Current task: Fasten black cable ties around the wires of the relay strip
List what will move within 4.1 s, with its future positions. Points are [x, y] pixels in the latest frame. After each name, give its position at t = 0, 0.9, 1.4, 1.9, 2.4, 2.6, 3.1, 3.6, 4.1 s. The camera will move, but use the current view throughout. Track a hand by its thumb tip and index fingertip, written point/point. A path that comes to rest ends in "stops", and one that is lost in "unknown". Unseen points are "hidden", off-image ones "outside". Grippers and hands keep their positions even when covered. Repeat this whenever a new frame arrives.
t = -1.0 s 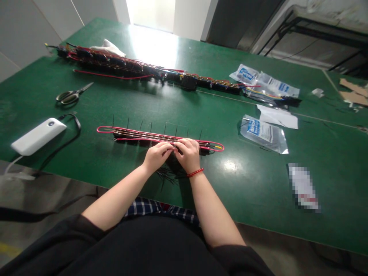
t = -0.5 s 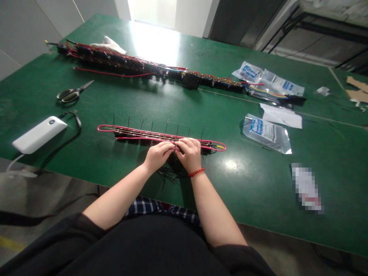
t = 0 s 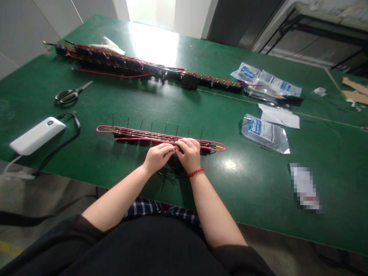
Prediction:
left hand: [173, 150]/[176, 151] [171, 150]/[174, 148] [173, 152]/[176, 152] [173, 151]/[174, 152] [174, 156]/[174, 159] [172, 149]/[171, 154] [177, 145]/[176, 150] stops

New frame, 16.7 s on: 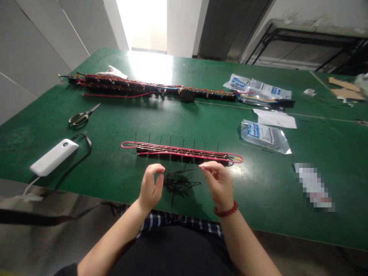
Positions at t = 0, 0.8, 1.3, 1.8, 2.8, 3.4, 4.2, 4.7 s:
black cable tie: [194, 169] [191, 160] stops
right hand: [206, 168]/[206, 166] [195, 160]/[196, 158] stops

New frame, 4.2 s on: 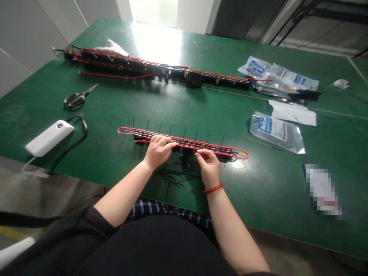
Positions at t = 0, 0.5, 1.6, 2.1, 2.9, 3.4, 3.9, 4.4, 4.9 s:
left hand: [171, 145]/[177, 145] [171, 145]/[176, 145] [170, 145]/[176, 145] [170, 146]/[176, 145] [171, 146]/[176, 145] [171, 145]/[176, 145] [171, 146]/[176, 145] [167, 154]/[173, 148] [173, 144]/[175, 142]

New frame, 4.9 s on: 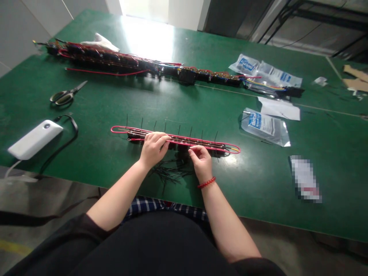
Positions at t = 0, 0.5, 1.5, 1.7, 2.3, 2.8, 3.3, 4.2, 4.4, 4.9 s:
black cable tie: [186, 150] [190, 149] [184, 130] [184, 130] [180, 134] [179, 136] [179, 136] [177, 139] stops
left hand: [168, 141]/[170, 139] [169, 142]/[170, 142] [169, 141]/[170, 141] [169, 142]/[170, 141] [169, 142]/[170, 142] [169, 143]/[170, 141] [171, 150]/[176, 149] [175, 147]/[178, 146] [176, 146]/[178, 145] [179, 142]/[179, 142]
right hand: [189, 150]/[190, 149] [192, 146]/[195, 146] [186, 125]/[188, 127] [186, 125]/[187, 128] [181, 131]/[182, 134] [179, 132]/[181, 135] [179, 132]/[180, 133] [177, 134]/[179, 135] [177, 135]/[179, 135] [178, 137]/[178, 136]

